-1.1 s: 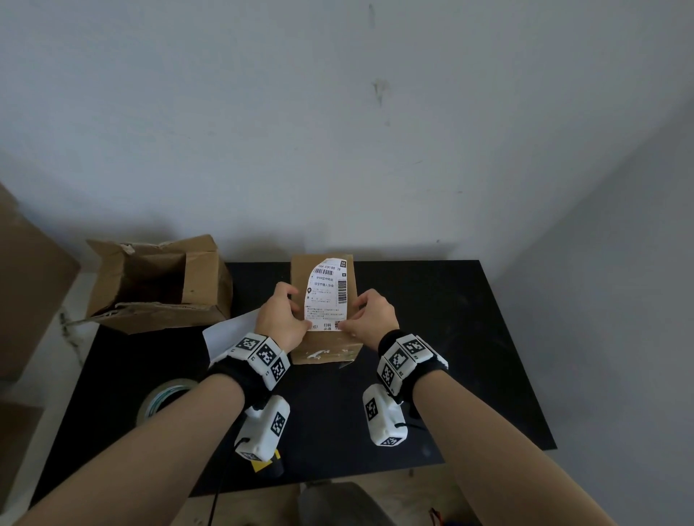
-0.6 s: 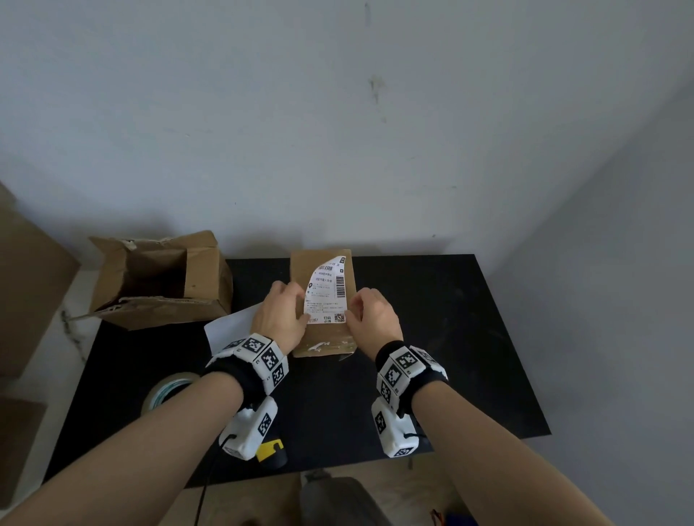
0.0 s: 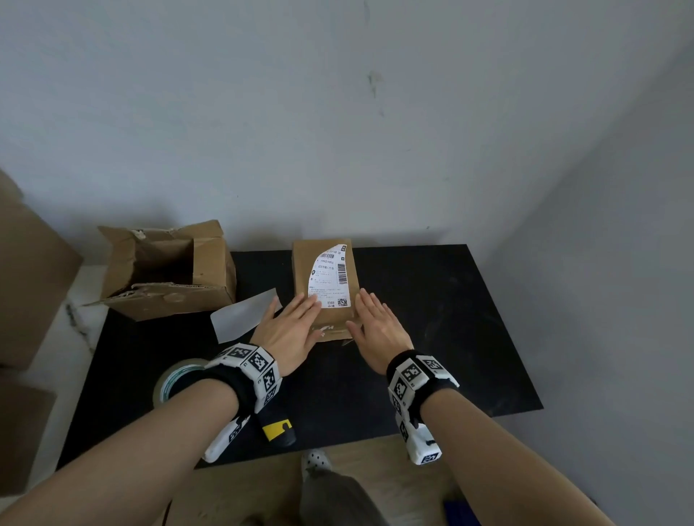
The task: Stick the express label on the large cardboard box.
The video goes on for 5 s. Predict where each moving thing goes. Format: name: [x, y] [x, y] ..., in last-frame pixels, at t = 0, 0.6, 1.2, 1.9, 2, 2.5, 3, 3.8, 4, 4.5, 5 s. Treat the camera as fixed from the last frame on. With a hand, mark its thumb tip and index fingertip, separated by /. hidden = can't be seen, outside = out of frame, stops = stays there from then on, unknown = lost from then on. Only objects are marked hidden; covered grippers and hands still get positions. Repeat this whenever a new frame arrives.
white express label: [330, 278] [326, 276] [325, 279] [311, 275] [315, 273] [314, 270] [316, 272] [316, 272] [316, 272] [318, 273] [324, 275]
left hand: [321, 327]/[319, 297] [319, 307]/[320, 275] [317, 312]/[311, 247] [318, 319]/[293, 250] [313, 316]/[293, 253] [308, 316]/[287, 264] [307, 313]/[293, 271] [311, 301]/[307, 272] [310, 302]/[306, 270] [300, 296]/[288, 280] [302, 303]/[292, 280]
right hand: [347, 322]/[357, 292] [334, 303]/[336, 279] [329, 266]/[331, 245] [301, 267]/[291, 248] [306, 266]/[299, 245] [304, 294]/[296, 271] [335, 319]/[334, 292] [319, 277]/[314, 255] [323, 264]/[324, 238] [328, 295]/[345, 278] [340, 308]/[351, 286]

